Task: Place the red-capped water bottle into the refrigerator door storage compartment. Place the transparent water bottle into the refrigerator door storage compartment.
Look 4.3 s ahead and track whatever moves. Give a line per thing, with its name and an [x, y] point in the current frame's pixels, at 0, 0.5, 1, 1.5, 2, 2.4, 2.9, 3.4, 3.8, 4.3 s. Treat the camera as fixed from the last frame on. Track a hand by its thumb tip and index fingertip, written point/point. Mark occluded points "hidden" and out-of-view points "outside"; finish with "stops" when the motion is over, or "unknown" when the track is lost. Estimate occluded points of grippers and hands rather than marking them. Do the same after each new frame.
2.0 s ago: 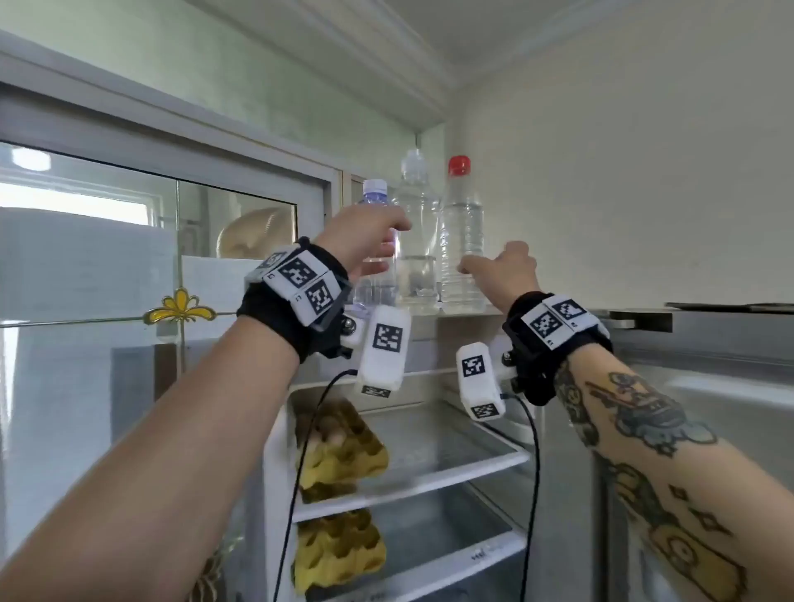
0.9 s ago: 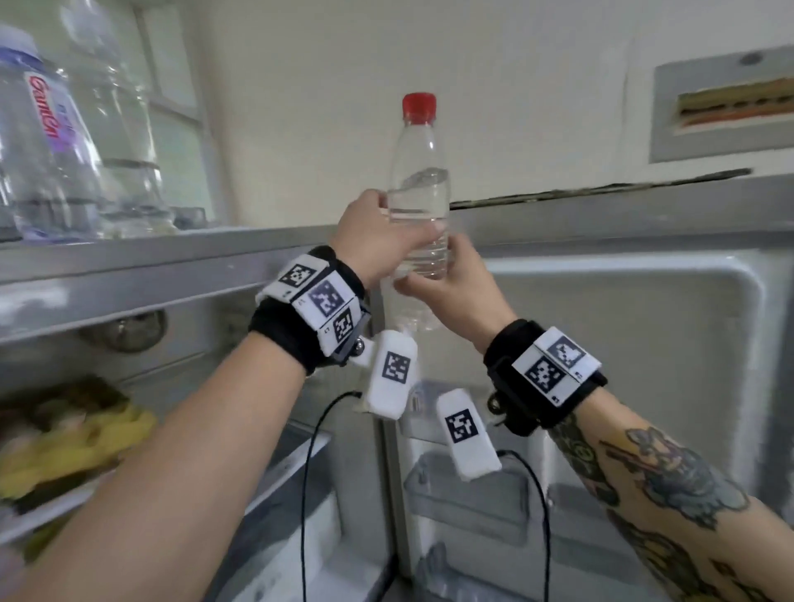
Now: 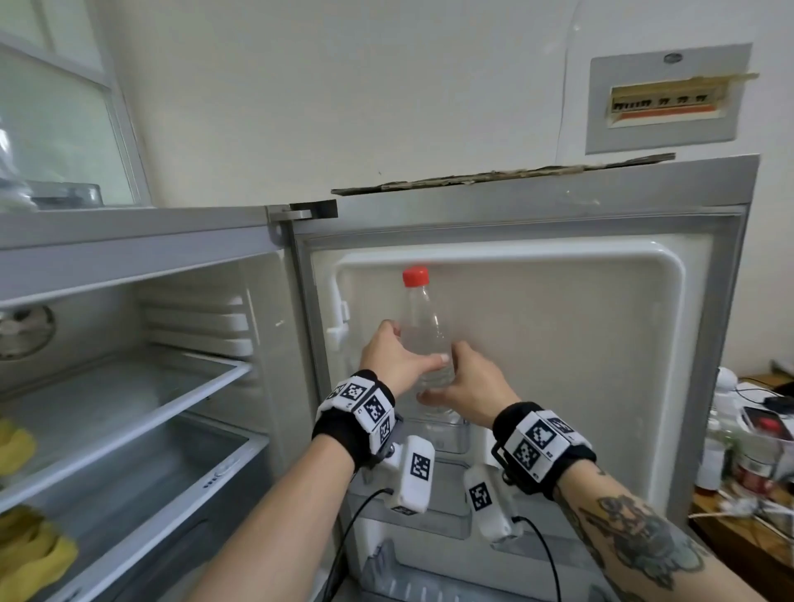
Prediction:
red-capped water bottle: [426, 344] [440, 347] [443, 346] [436, 352] stops
transparent water bottle with clear cap: outside outside outside outside outside outside outside [54, 36] [273, 199] [370, 324]
left hand: [453, 360]/[411, 333] [459, 360]/[423, 331] [455, 372]/[421, 342] [425, 345]/[388, 319] [165, 175]/[132, 150] outside outside outside [295, 204]/[238, 183] [397, 335]/[355, 317]
right hand: [417, 398]/[446, 367] [426, 394]/[459, 364] [428, 391]/[462, 359] [438, 364]/[471, 323] [189, 221]/[217, 177] outside/[11, 131] outside/[35, 110] outside/[76, 95] [243, 266]/[283, 234] [368, 374]/[388, 351]

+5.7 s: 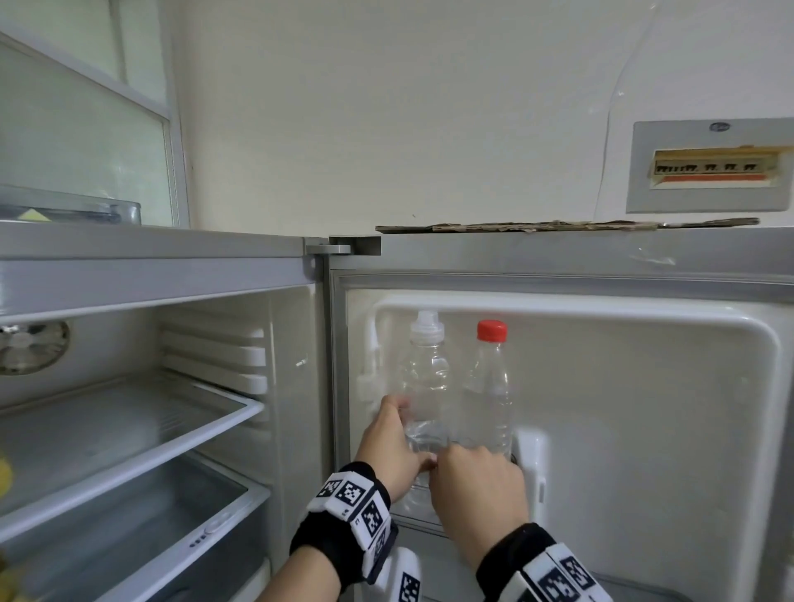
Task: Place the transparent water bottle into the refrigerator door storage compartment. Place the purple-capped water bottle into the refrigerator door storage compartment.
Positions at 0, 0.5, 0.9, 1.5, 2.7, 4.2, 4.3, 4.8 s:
purple-tinted Ganten water bottle: outside outside outside outside outside [378, 395] stops
left hand: [442, 457]/[411, 400] [437, 458]/[405, 398] [430, 465]/[392, 405] [396, 466]/[363, 403] outside [401, 405]/[363, 386] stops
right hand: [448, 467]/[445, 468] [444, 467]/[444, 470] [445, 468]/[446, 480] [417, 460]/[422, 467] outside [410, 481]/[430, 490] [407, 476]/[429, 487] [415, 463]/[424, 474]

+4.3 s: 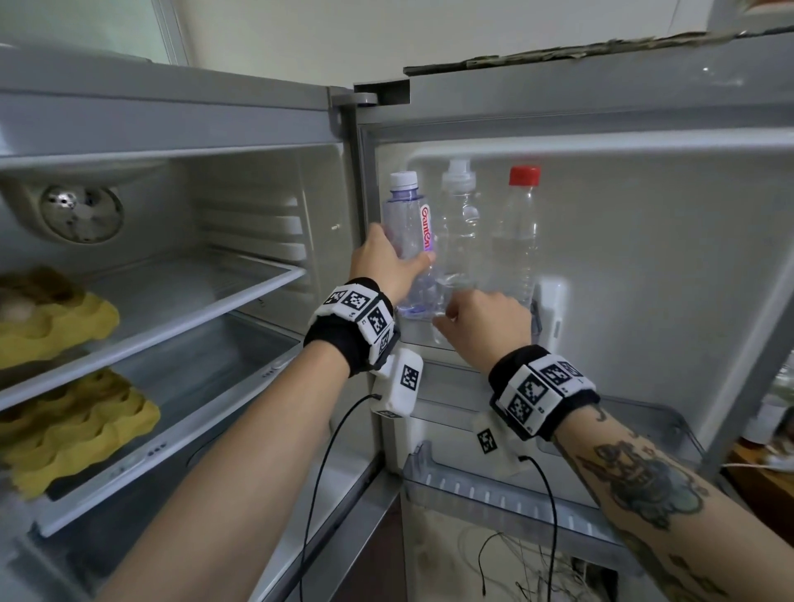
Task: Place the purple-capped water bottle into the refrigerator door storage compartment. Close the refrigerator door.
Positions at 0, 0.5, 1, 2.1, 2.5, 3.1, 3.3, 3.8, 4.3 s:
purple-tinted Ganten water bottle: [409, 246] [410, 246] [411, 253] [419, 277] stops
refrigerator door: [589, 323] [589, 323] [589, 323] [589, 323] [589, 323] [589, 323] [589, 323] [601, 314] [614, 321]
left hand: [432, 249]/[396, 237] [434, 254]/[395, 238] [434, 264]/[400, 247] [443, 310]/[406, 297] [426, 323]/[396, 311] [539, 401]/[532, 371] [617, 411]/[610, 376] [764, 366]/outside [776, 365]/[783, 320]
right hand: [438, 314]/[457, 323] [445, 304]/[452, 315] [450, 307]/[456, 318] [461, 354]/[456, 343] [453, 353]/[447, 331] [582, 422]/[593, 381] [673, 416]/[696, 384] outside outside/[767, 364]

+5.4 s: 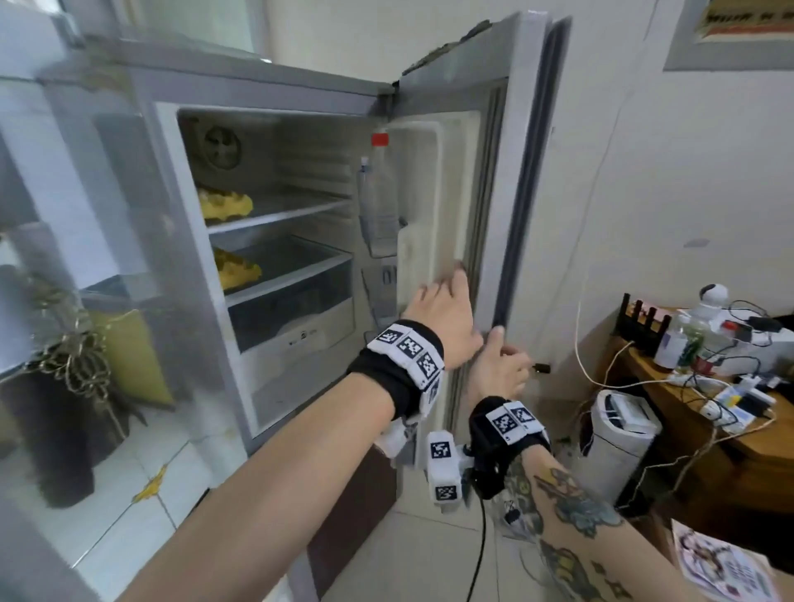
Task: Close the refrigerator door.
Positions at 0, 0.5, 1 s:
refrigerator door: [440, 267] [341, 250] [330, 230]
left hand: [480, 326]/[460, 261] [298, 314]/[252, 259] [246, 282]/[187, 243]
right hand: [503, 330]/[505, 349] [298, 333]/[317, 330] [227, 316]/[240, 313]

